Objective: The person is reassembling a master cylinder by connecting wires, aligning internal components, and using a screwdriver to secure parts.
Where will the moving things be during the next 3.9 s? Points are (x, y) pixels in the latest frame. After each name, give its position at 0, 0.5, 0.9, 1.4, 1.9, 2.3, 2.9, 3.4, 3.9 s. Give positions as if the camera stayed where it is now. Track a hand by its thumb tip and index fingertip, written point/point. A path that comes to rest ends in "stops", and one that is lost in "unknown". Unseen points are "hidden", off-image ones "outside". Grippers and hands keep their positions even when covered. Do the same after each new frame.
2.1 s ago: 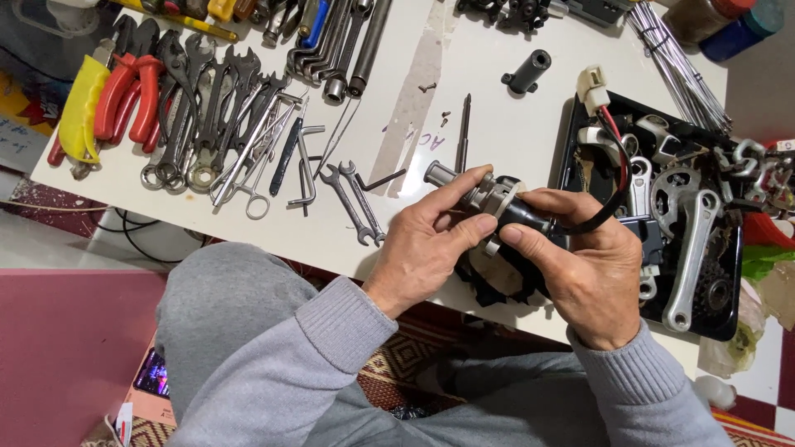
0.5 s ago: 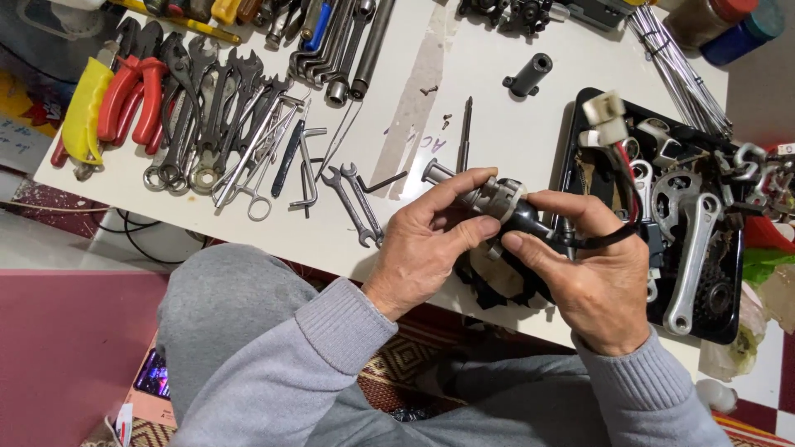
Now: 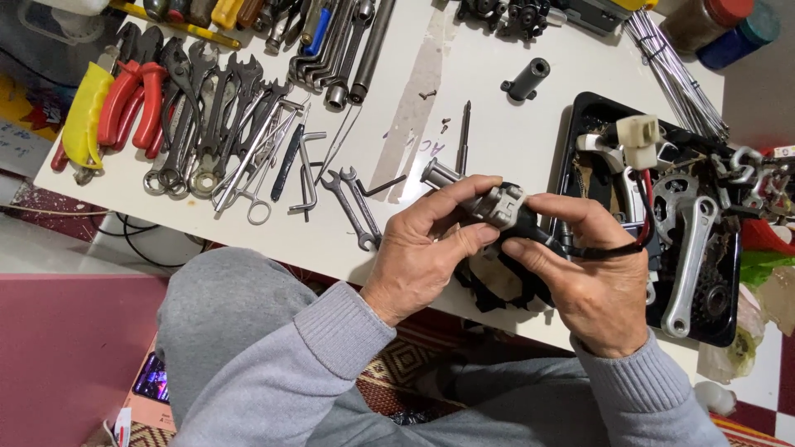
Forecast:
silver metal cylinder body: (484, 204) (488, 204) (490, 203) (486, 198) (463, 177) (468, 181) (478, 195) (475, 186) (480, 197)
black cap with wires and white connector: (527, 225) (528, 225) (530, 225) (543, 225) (560, 220) (547, 219) (527, 228) (516, 221) (517, 222)
left hand: (493, 233)/(496, 183) (494, 234)/(496, 182) (497, 231)/(498, 180) (495, 227)/(492, 174) (471, 204)/(464, 154) (472, 206)/(469, 158) (481, 221)/(489, 173) (463, 225)/(479, 170) (483, 218)/(488, 177)
right hand: (510, 245)/(531, 204) (512, 244)/(538, 198) (513, 242)/(533, 202) (521, 240)/(544, 203) (545, 234)/(573, 199) (535, 231)/(556, 203) (510, 240)/(524, 211) (507, 236)/(515, 206) (513, 239)/(529, 209)

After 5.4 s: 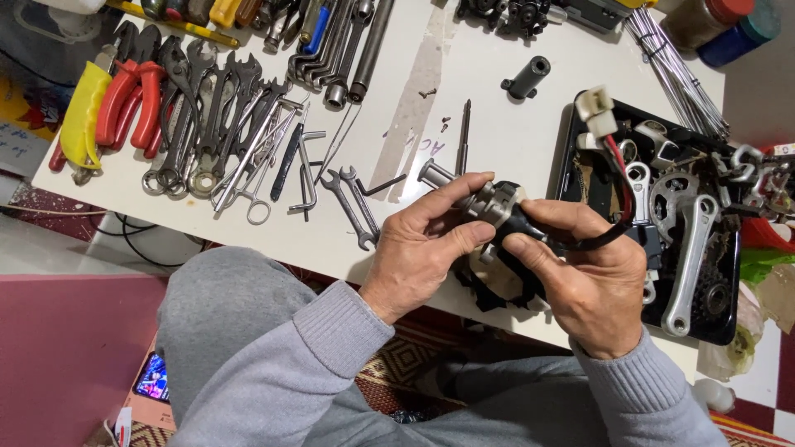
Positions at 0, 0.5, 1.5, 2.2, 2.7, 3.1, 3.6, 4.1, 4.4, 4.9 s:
black cap with wires and white connector: (517, 225) (522, 225) (518, 234) (511, 229) (508, 226) (502, 225) (501, 227) stops
left hand: (489, 230)/(486, 178) (492, 234)/(492, 175) (497, 232)/(501, 187) (496, 234)/(486, 177) (501, 251)/(487, 175) (501, 242)/(485, 175) (502, 253)/(487, 180) (498, 247)/(498, 187) (495, 251)/(500, 191) (496, 253)/(501, 193)
right hand: (511, 242)/(529, 209) (510, 247)/(543, 192) (507, 249)/(527, 212) (503, 254)/(523, 214) (511, 243)/(526, 208) (507, 246)/(520, 204) (507, 248)/(519, 208) (512, 247)/(522, 198) stops

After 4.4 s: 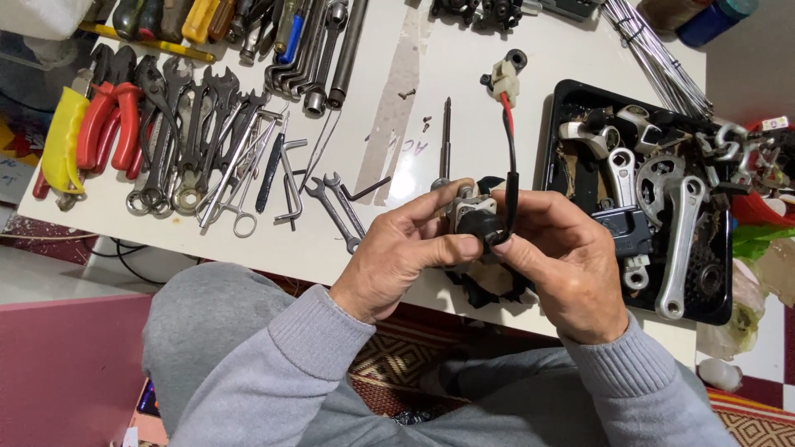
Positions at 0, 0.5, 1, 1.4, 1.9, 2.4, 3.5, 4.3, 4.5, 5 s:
silver metal cylinder body: (463, 201) (464, 201) (465, 201) (467, 200) (465, 200) (391, 152) (448, 221) (434, 227) (433, 224) (381, 174)
black cap with wires and white connector: (482, 226) (481, 228) (478, 225) (472, 225) (475, 228) (396, 179) (460, 248) (455, 247) (444, 235) (372, 197)
left hand: (475, 248)/(479, 187) (476, 250)/(480, 189) (475, 245)/(474, 184) (470, 246)/(471, 184) (474, 254)/(476, 186) (391, 196)/(393, 135) (459, 274)/(450, 192) (453, 285)/(437, 187) (432, 265)/(434, 172) (358, 207)/(393, 146)
right hand: (497, 242)/(497, 198) (501, 240)/(501, 197) (498, 235)/(501, 197) (494, 237)/(495, 198) (494, 239)/(497, 193) (515, 202)/(504, 188) (506, 260)/(486, 235) (549, 247)/(529, 226) (553, 180)/(533, 168) (468, 130)/(463, 123)

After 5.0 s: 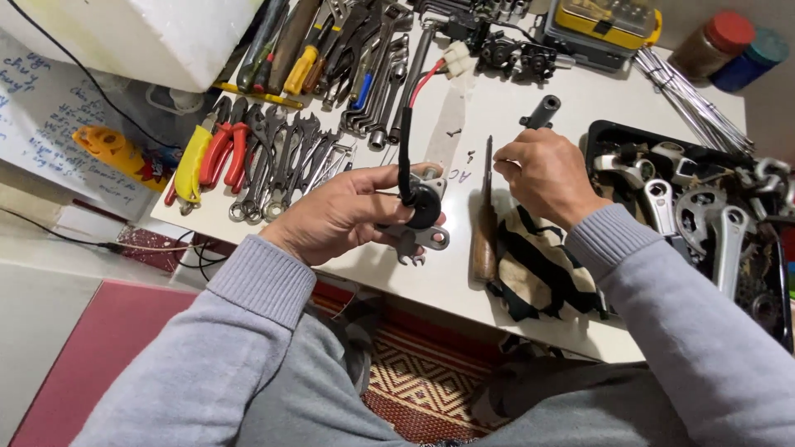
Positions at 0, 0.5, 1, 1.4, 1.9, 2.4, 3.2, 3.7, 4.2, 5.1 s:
silver metal cylinder body: (429, 189) (415, 173) (423, 173) (418, 165) (422, 166) (429, 169) (432, 179) (429, 180) (431, 171) (438, 170)
black cap with wires and white connector: (421, 206) (410, 193) (419, 194) (413, 187) (416, 189) (426, 192) (443, 200) (444, 202) (448, 193) (449, 190)
small dark screw: (471, 153) hidden hidden hidden hidden hidden (459, 176) (462, 179) (465, 182) hidden
left hand: (411, 211)/(438, 170) (402, 197)/(426, 164) (408, 198)/(430, 166) (404, 193)/(426, 158) (404, 196)/(428, 159) (415, 202)/(432, 165) (433, 208)/(446, 165) (430, 219)/(444, 161) (435, 213)/(450, 154) (438, 201)/(458, 150)
right hand: (502, 167)/(497, 162) (480, 165)/(481, 164) (477, 169)/(476, 168) (473, 172)/(474, 170) (469, 172)/(467, 170) (473, 176)/(473, 169) (460, 189)/(463, 176) (464, 194)/(458, 185) (473, 194)/(468, 180) (483, 193)/(479, 174)

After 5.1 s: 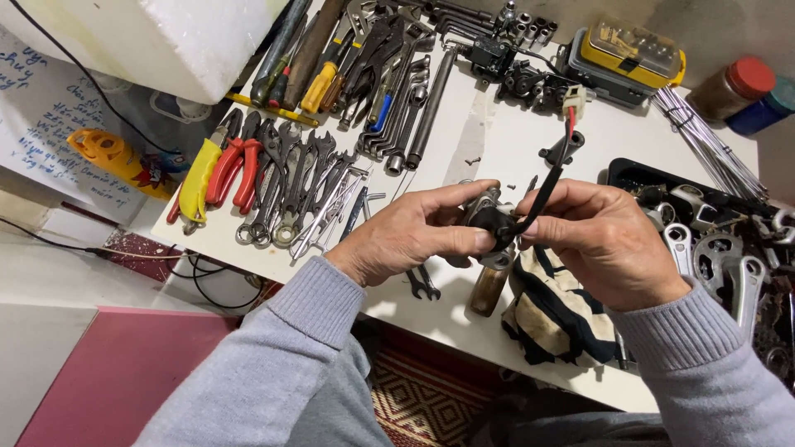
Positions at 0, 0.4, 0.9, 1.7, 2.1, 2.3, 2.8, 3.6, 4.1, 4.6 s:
silver metal cylinder body: (482, 205) (488, 205) (489, 204) (492, 201) (499, 202) (501, 204) (495, 206) (491, 205) stops
black cap with wires and white connector: (493, 227) (496, 230) (496, 229) (503, 227) (508, 228) (508, 232) (507, 239) stops
left hand: (486, 242)/(500, 183) (477, 216)/(499, 183) (479, 207)/(505, 185) (489, 202)/(514, 181) (498, 204)/(519, 186) (500, 206)/(520, 192) (501, 217)/(516, 194) (498, 225)/(513, 186) (501, 220)/(513, 190) (501, 217)/(512, 190)
right hand: (525, 230)/(521, 209) (522, 227)/(526, 213) (528, 228)/(526, 212) (536, 230)/(538, 209) (537, 221)/(542, 202) (533, 222)/(534, 210) (524, 228)/(523, 214) stops

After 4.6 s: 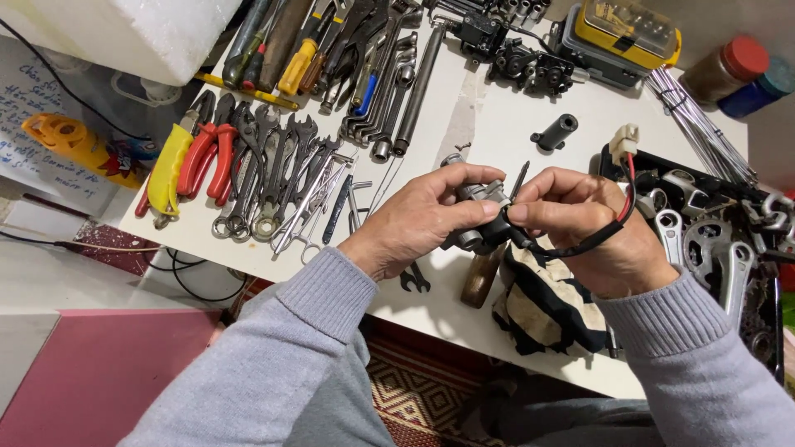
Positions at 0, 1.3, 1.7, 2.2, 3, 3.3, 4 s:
silver metal cylinder body: (481, 194) (456, 210) (456, 209) (456, 208) (456, 210) (460, 213) (462, 186)
black cap with wires and white connector: (496, 228) (483, 203) (481, 199) (482, 202) (480, 201) (481, 209) (483, 216)
wooden-handled screwdriver: (484, 266) (484, 266) (500, 238) (510, 235) (669, 315) (692, 307) (665, 306)
left hand: (495, 210)/(506, 179) (481, 178)/(495, 165) (484, 171)/(488, 157) (486, 174)/(490, 160) (479, 178)/(484, 155) (485, 184)/(487, 163) (489, 196)/(487, 169)
right hand: (514, 215)/(518, 208) (525, 220)/(518, 227) (485, 241)/(518, 238) (488, 246)/(521, 231) (691, 376)/(698, 304) (712, 353)/(721, 277) (690, 350)/(691, 271)

